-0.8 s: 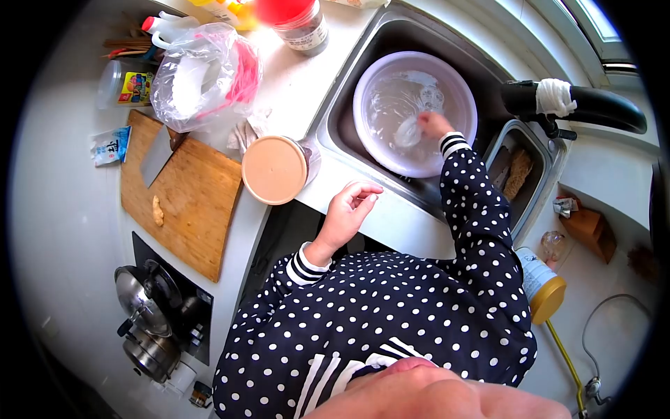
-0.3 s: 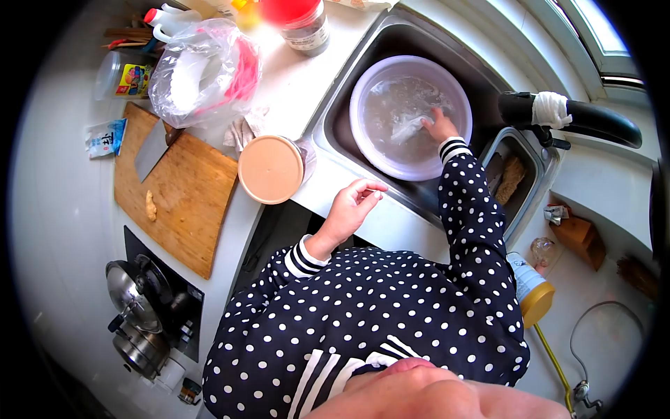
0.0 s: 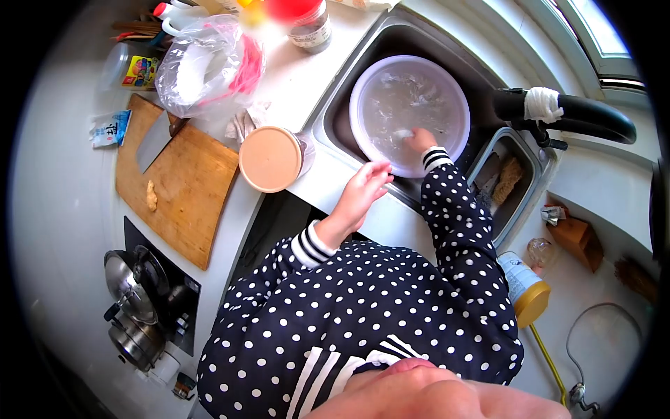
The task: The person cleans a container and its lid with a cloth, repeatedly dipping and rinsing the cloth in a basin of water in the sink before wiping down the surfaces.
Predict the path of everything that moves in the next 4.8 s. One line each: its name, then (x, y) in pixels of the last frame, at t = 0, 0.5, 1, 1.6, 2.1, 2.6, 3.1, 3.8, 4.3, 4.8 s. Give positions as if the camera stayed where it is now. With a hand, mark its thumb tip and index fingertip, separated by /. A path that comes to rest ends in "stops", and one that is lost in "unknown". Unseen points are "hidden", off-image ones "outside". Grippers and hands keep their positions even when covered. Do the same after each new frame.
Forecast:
white cleaning cloth: (405, 136) (446, 132) (431, 118) (438, 130) (445, 140) (416, 154) (328, 227) (253, 182) (299, 191) (268, 172)
left hand: (386, 173)/(389, 163) (439, 127)/(444, 120) (435, 108)/(442, 107) (446, 124)/(461, 124) (443, 134)/(446, 130) (416, 181)/(403, 151) (289, 219)/(293, 219) (276, 189)/(221, 134) (281, 187)/(245, 134) (282, 186)/(244, 133)
right hand: (403, 139)/(410, 132) (449, 123)/(440, 117) (461, 129)/(452, 111) (473, 139)/(465, 121) (472, 107)/(461, 131) (423, 138)/(414, 131) (365, 209)/(364, 202) (288, 203)/(260, 192) (308, 181)/(296, 180) (261, 197)/(256, 193)

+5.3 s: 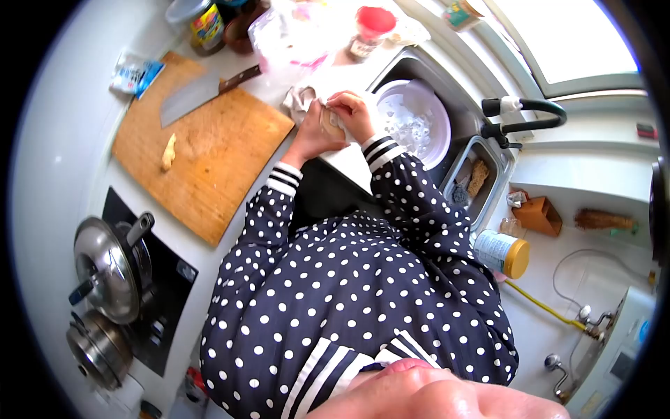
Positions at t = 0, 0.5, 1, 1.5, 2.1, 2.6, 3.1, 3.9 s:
white cleaning cloth: (337, 115) (357, 113) (337, 122) (331, 130) (338, 130) (341, 134) (335, 136) (354, 118)
left hand: (347, 144)/(328, 96) (349, 143)/(328, 97) (347, 141)/(329, 95) (346, 138)/(327, 94) (341, 129)/(328, 95) (343, 130)/(328, 95) (344, 134)/(332, 96) (354, 146)/(337, 91)
right hand: (335, 111)/(333, 108) (348, 118)/(347, 118) (335, 118)/(334, 116) (329, 115)/(328, 112) (336, 103)/(336, 101) (331, 108)/(330, 109) (327, 129)/(328, 130) (360, 132)/(356, 121)

